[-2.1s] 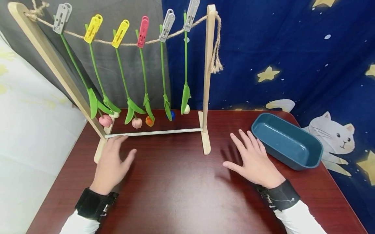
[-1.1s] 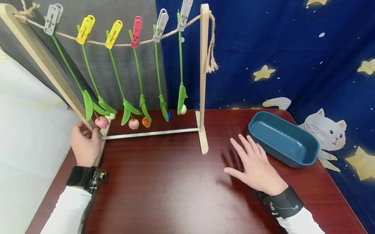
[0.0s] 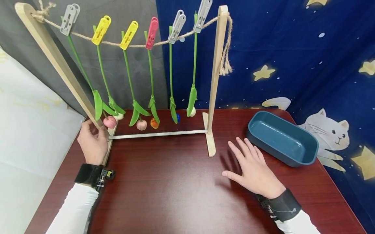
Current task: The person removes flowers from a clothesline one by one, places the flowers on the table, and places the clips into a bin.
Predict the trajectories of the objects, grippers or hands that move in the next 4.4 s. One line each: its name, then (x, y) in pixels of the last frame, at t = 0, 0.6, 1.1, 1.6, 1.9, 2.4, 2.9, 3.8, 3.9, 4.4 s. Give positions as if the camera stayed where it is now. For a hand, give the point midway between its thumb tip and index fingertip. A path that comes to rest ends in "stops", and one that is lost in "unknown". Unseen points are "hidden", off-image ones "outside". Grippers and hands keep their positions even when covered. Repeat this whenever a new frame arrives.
wooden clothesline rack: (158, 135) (169, 137) (178, 139) (176, 141) stops
pink tulip: (94, 93) (109, 95) (123, 96) (123, 97) (123, 97) (122, 98) stops
white tulip: (109, 95) (124, 97) (137, 98) stops
pale pink tulip: (133, 98) (148, 99) (161, 101) stops
orange tulip: (152, 96) (168, 98) (181, 101) stops
gray clothespin: (70, 19) (91, 22) (111, 24) (114, 25) (114, 25) (115, 25) (115, 25) (115, 26) (115, 26) (120, 23)
yellow clothespin: (101, 30) (121, 33) (141, 34) (140, 34) (138, 34) (120, 33) stops
yellow clothespin: (129, 35) (149, 38) (168, 41) stops
red clothespin: (152, 33) (172, 36) (192, 39) (192, 39) (191, 39) (185, 30) (185, 30) (185, 30) (185, 30) hidden
left hand: (100, 124) (112, 125) (122, 126) (122, 127) (122, 127) (113, 123) (109, 97) (118, 72) (118, 72) (115, 75)

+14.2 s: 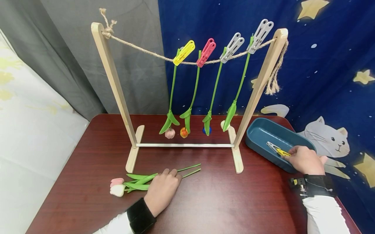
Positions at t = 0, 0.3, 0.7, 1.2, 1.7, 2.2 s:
left hand: (179, 181) (178, 180) (177, 174) (177, 156) (173, 128) (173, 103)
right hand: (290, 156) (290, 156) (290, 148) (284, 127) (263, 93) (215, 45)

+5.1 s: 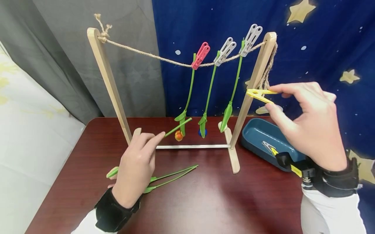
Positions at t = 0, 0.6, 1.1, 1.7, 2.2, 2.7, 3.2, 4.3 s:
pale pink tulip: (149, 146) (150, 173) (153, 183) (155, 186) (153, 187) (158, 184) stops
yellow clothespin: (261, 96) (268, 122) (261, 135) (259, 141) (255, 142) stops
left hand: (161, 138) (174, 167) (179, 179) (178, 182) (178, 181) (177, 167) (178, 139) (192, 90)
right hand: (272, 97) (276, 124) (266, 136) (264, 143) (263, 143) (267, 132) (272, 110) (206, 42)

